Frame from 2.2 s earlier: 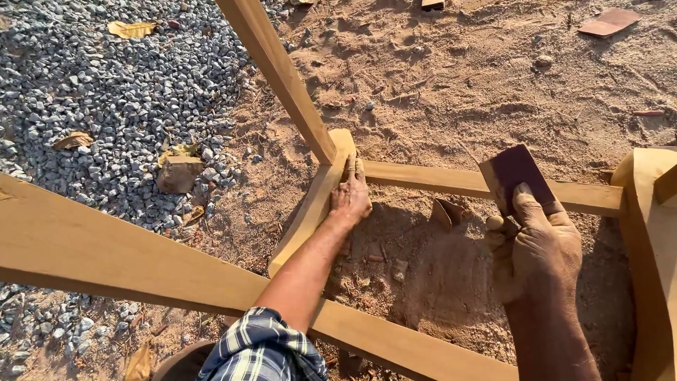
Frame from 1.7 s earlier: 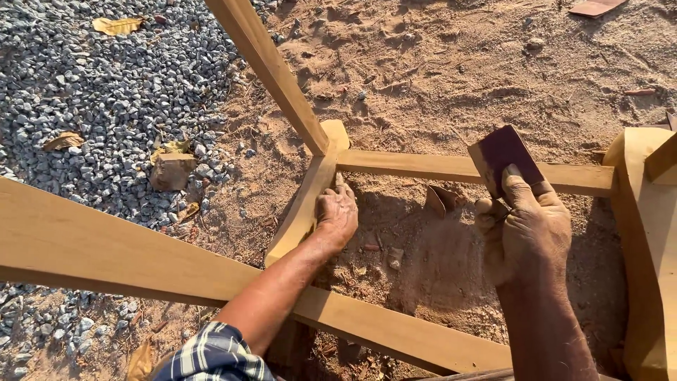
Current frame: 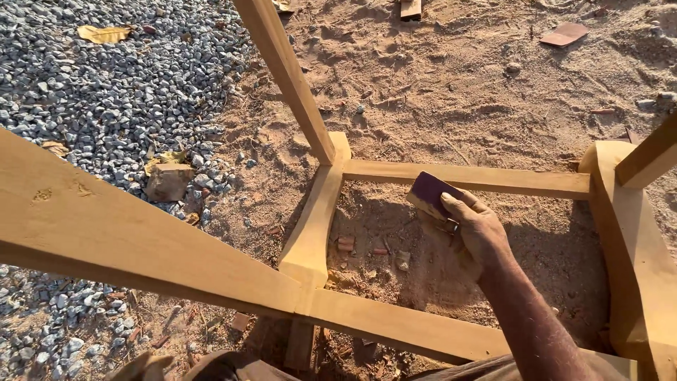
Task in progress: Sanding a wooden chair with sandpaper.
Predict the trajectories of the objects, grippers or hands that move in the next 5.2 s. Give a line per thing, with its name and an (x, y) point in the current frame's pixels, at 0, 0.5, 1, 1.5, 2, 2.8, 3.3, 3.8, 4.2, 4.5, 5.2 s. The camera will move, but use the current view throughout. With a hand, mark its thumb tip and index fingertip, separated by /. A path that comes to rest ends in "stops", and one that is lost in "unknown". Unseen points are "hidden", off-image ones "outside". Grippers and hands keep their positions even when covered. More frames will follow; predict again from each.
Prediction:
dark maroon sandpaper piece: (432, 195) (425, 211) (416, 216) (375, 194) (353, 186) (351, 190) (349, 187) (352, 189) (353, 186) (355, 188) (349, 187)
left hand: (165, 343)/(186, 348) (244, 212)/(240, 205) (326, 185)/(318, 179) (328, 187)/(318, 194) (332, 201)/(327, 196) (326, 184)/(316, 189) (326, 183)/(316, 187) stops
right hand: (447, 197)/(437, 190) (437, 208)/(429, 201) (428, 213)/(433, 204) (378, 192)/(382, 193) (351, 193)/(351, 190) (361, 202)/(358, 203) (356, 195)/(355, 197) (358, 197)/(360, 195) (355, 197)/(354, 192) (359, 200)/(353, 194) (360, 194)/(353, 190)

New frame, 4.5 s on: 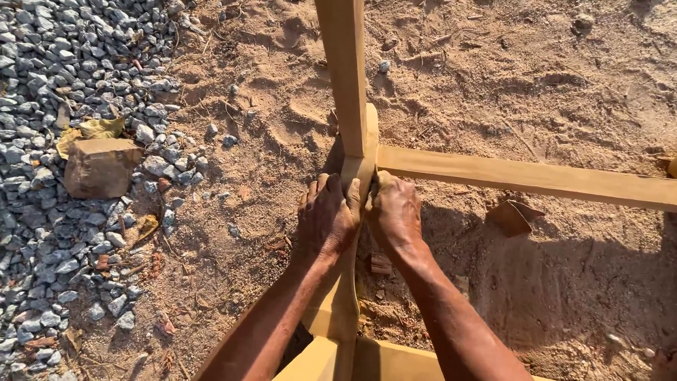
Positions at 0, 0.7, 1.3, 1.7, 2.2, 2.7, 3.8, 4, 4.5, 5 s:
dark maroon sandpaper piece: (374, 179) (369, 178) (372, 171) (389, 188) (376, 189) (368, 183) (365, 185) (369, 182) (379, 181) (392, 175)
right hand: (380, 195)/(372, 187) (384, 189)/(374, 183) (380, 187)/(377, 179) (393, 189)/(389, 192) (369, 189)/(368, 190) (385, 202)/(372, 196) (375, 202)/(371, 203) (384, 198)/(372, 207) (372, 189)/(376, 179) (392, 179)/(393, 172)

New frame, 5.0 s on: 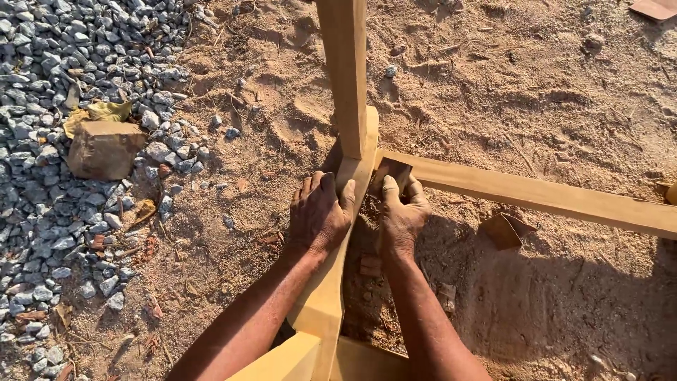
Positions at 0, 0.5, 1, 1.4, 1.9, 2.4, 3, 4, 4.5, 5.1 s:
dark maroon sandpaper piece: (390, 176) (378, 176) (376, 168) (371, 181) (368, 178) (370, 155) (391, 154) (390, 164) (432, 165) (528, 188)
left hand: (351, 183)/(331, 183) (346, 191)/(330, 179) (355, 187)/(333, 182) (352, 185)/(332, 182) (349, 185)/(330, 181) (344, 185)/(324, 180) (346, 185)/(327, 179) (341, 185)/(324, 179) (344, 188)/(327, 175) (358, 195)/(320, 169)
right hand: (389, 180)/(392, 172) (368, 185)/(374, 178) (369, 190)/(379, 167) (370, 190)/(378, 164) (363, 189)/(372, 167) (376, 175)/(381, 158) (401, 182)/(395, 165) (409, 194)/(399, 184) (443, 188)/(449, 165) (513, 209)/(507, 184)

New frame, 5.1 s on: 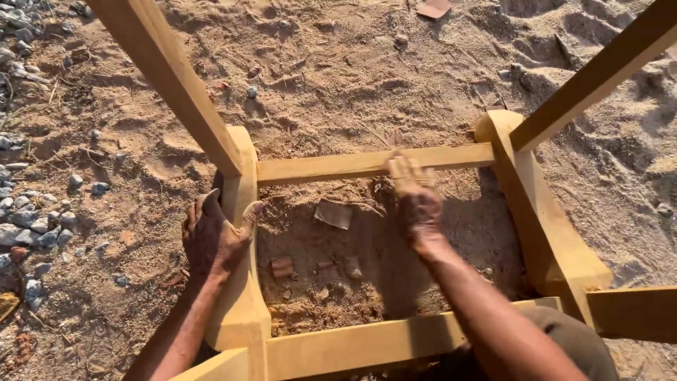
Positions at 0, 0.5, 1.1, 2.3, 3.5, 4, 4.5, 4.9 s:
dark maroon sandpaper piece: (397, 164) (433, 162) (407, 166) (425, 163) (420, 159) (485, 151) (478, 158) (483, 148)
right hand: (391, 183)/(381, 165) (421, 172)/(413, 159) (400, 183)/(390, 173) (427, 167)/(422, 161) (433, 169)/(429, 162) (482, 162)/(467, 148) (496, 171)/(480, 153) (493, 163)/(486, 159)

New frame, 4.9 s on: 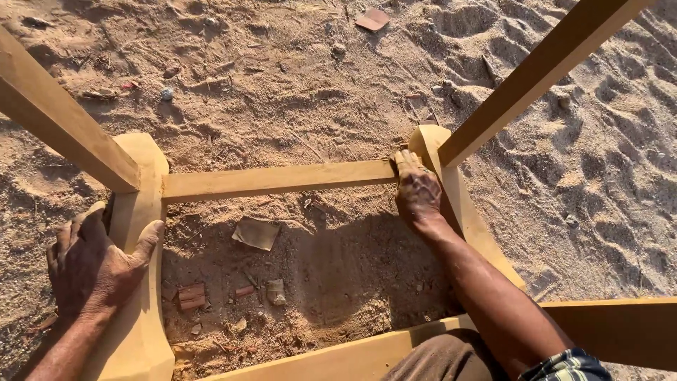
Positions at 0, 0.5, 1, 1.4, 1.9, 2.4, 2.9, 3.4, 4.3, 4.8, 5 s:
dark maroon sandpaper piece: (400, 163) (409, 170) (409, 169) (407, 168) (406, 172) (400, 164) (404, 165) (403, 179) (371, 164) (316, 177) (401, 162)
right hand: (409, 178)/(403, 173) (410, 174)/(406, 164) (412, 176)/(412, 177) (404, 167)/(404, 160) (409, 175)/(407, 168) (406, 179)/(405, 182) (409, 175)/(408, 170) (408, 176)/(406, 165) (363, 167)/(358, 164) (306, 202)/(318, 167) (355, 183)/(377, 150)

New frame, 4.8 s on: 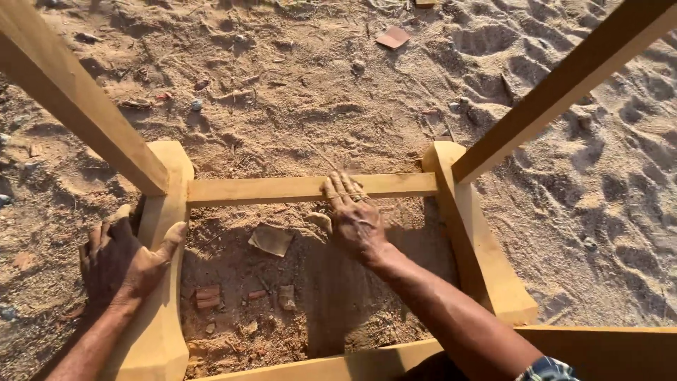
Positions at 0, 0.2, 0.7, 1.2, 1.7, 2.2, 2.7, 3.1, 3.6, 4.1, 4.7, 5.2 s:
dark maroon sandpaper piece: (334, 184) (420, 171) (365, 170) (345, 181) (214, 191) (205, 184) (202, 184) (197, 184) (201, 191) (206, 191) (210, 188) (237, 178)
left hand: (181, 232)/(129, 216) (180, 230)/(129, 218) (171, 230)/(119, 216) (185, 223)/(130, 208) (188, 225)/(129, 204) (188, 227)/(126, 203) (188, 227)/(129, 207) (183, 228)/(124, 203) (179, 226)/(120, 201) (169, 224)/(103, 198) stops
right hand: (324, 208)/(337, 175) (373, 192)/(396, 159) (338, 196)/(360, 162) (331, 204)/(332, 173) (209, 223)/(210, 187) (209, 221)/(197, 177) (213, 226)/(198, 192) (194, 226)/(185, 182) (221, 216)/(200, 193) (225, 206)/(188, 186) (227, 203)/(193, 185) (264, 188)/(232, 174)

